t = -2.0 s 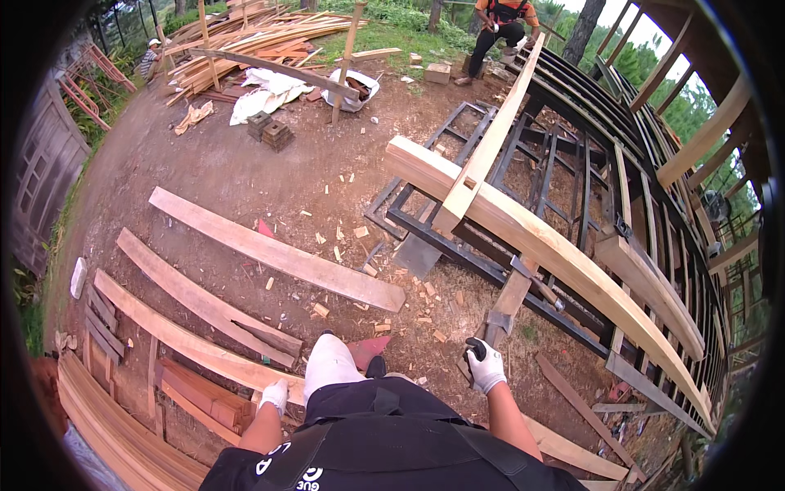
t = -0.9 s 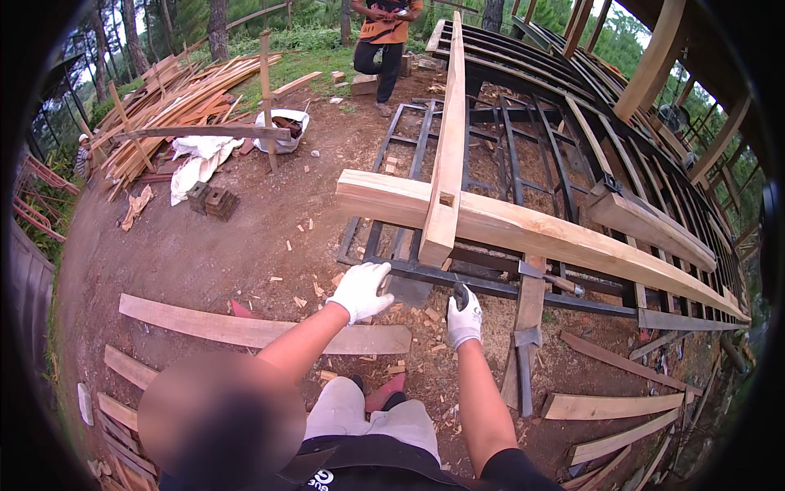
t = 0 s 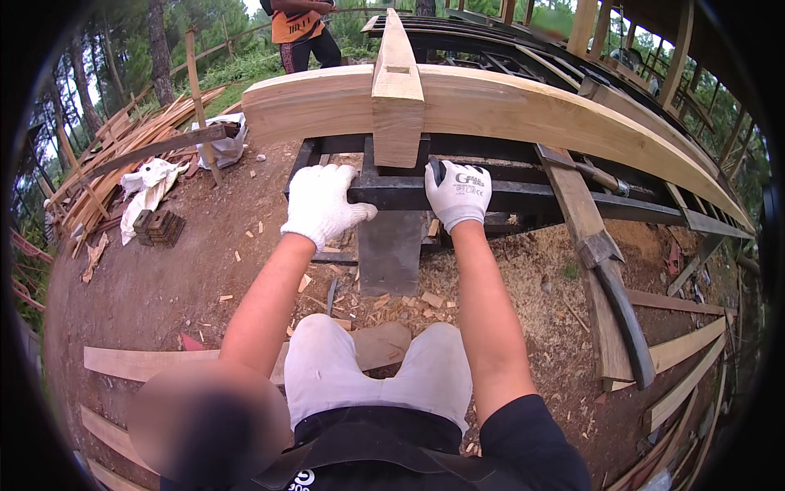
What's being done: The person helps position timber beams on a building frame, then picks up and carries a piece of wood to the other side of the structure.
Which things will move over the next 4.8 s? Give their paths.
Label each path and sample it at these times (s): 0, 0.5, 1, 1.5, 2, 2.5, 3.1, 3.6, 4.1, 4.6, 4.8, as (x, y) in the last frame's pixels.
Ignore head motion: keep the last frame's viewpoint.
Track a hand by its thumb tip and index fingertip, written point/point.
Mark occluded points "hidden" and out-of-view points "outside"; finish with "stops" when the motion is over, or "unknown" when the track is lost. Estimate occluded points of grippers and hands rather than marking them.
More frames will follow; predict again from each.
left hand: (372, 211)/(351, 184) (369, 213)/(350, 182) (377, 209)/(360, 182) (376, 209)/(360, 179) (384, 204)/(359, 178) (391, 201)/(359, 184) (279, 68)/(273, 70) (285, 23)/(255, 28) (286, 2)/(262, 10) (288, 11)/(292, 6) (299, 61)/(305, 49)
right hand: (430, 169)/(442, 177) (428, 170)/(441, 176) (451, 171)/(461, 170) (451, 172)/(459, 170) (442, 175)/(452, 170) (441, 174)/(451, 166) (440, 178)/(449, 167) (445, 187)/(454, 167) (443, 193)/(448, 170) (438, 188)/(449, 168) (440, 186)/(449, 165)

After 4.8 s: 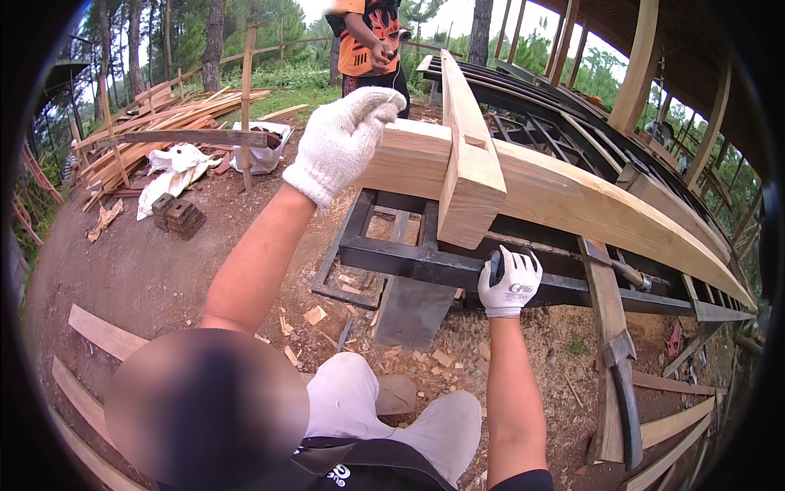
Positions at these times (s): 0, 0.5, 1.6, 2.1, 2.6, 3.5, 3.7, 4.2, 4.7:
thin white string: (399, 80) (429, 173) (404, 163) (406, 171) (405, 172) (454, 145) (442, 158) (436, 155) (456, 145)
left hand: (389, 112)/(397, 100) (416, 281)/(425, 277) (409, 214)/(403, 214) (418, 232)/(411, 226) (411, 230)/(406, 225) (454, 207)/(462, 194) (443, 214)/(449, 202) (438, 214)/(448, 204) (462, 207)/(470, 195)

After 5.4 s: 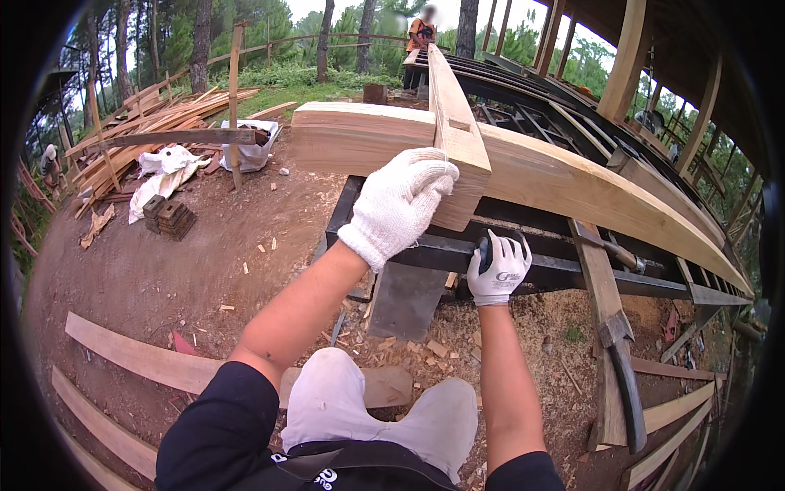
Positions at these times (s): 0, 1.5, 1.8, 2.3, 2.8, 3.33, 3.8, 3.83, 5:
thin white string: (439, 123) (445, 129) (444, 130) (444, 129) (443, 130) (437, 138) (412, 148) (409, 151) (345, 146)
left hand: (443, 184)/(450, 174) (444, 177)/(446, 166) (444, 178)/(446, 167) (445, 180)/(450, 173) (443, 184)/(449, 178) (437, 183)/(446, 178) (389, 191)/(391, 178) (387, 193)/(387, 179) (207, 102)/(222, 98)
right hand: (476, 251)/(488, 229) (473, 250)/(485, 228) (471, 250)/(484, 228) (473, 251)/(486, 229) (472, 251)/(484, 229) (473, 247)/(485, 226) (474, 247)/(487, 226) (473, 247)/(486, 226) (457, 247)/(473, 229)

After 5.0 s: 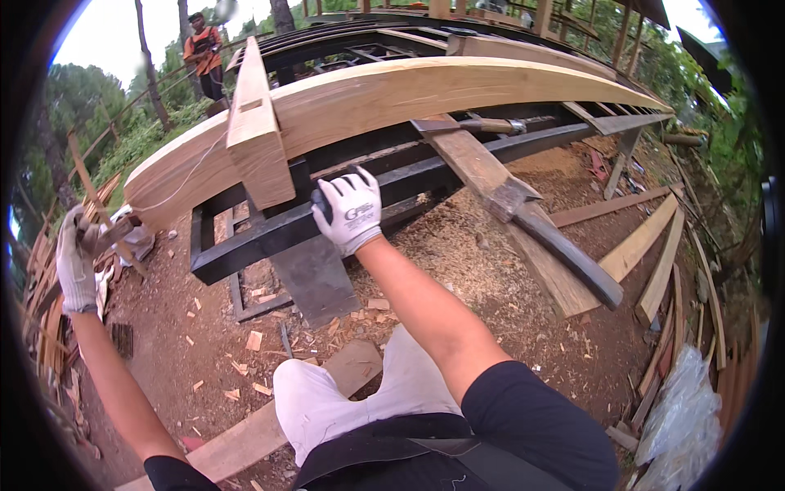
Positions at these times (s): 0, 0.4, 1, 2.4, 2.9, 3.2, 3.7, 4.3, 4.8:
thin white string: (182, 184) hidden hidden (271, 426) hidden hidden hidden hidden hidden
right hand: (313, 211)/(318, 187) (328, 204)/(330, 179) (342, 198)/(342, 174) (336, 195)/(336, 173) (325, 178)/(344, 167) (345, 169)/(358, 157) (319, 187)/(334, 181) (313, 189)/(329, 192) (312, 190)/(327, 187)

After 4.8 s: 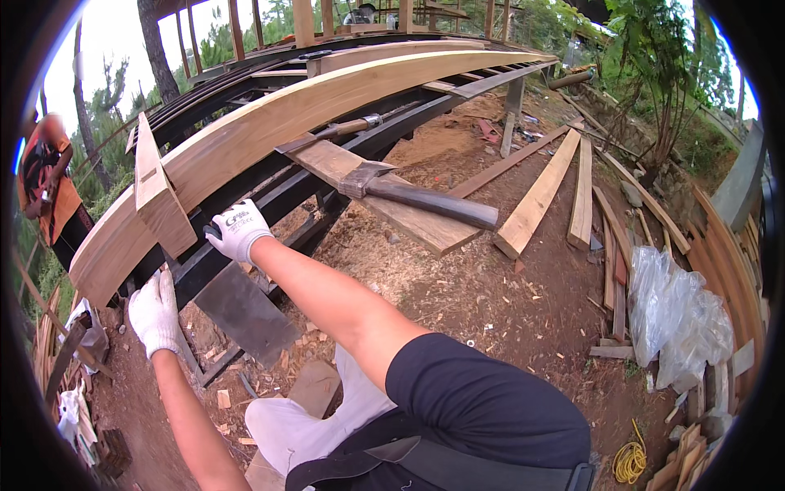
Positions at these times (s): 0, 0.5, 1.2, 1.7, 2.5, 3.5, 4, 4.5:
left hand: (165, 278)/(158, 281) (164, 278)/(159, 284) (164, 282)/(160, 291) (177, 296)/(172, 295) outside outside/(310, 485) outside (260, 483)/(279, 486)
right hand: (209, 236)/(221, 230) (205, 235)/(218, 229) (210, 242)/(218, 233) (225, 265)/(231, 246) (569, 386)/(566, 398) (487, 237)/(487, 229) (509, 289)/(514, 303) (455, 312)/(459, 314)

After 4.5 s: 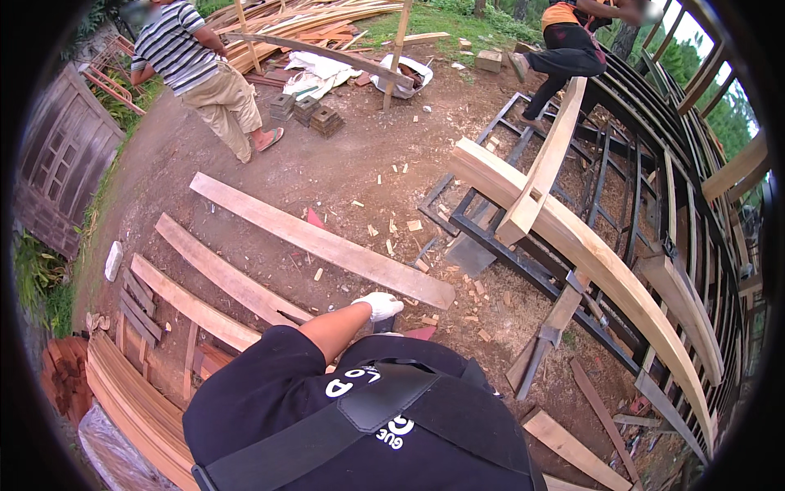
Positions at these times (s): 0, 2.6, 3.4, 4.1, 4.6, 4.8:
left hand: (399, 307)/(392, 307) (599, 426)/(595, 423) (691, 389)/(694, 383) (692, 379)/(692, 371) (700, 410)/(703, 403) (701, 417)/(704, 411)

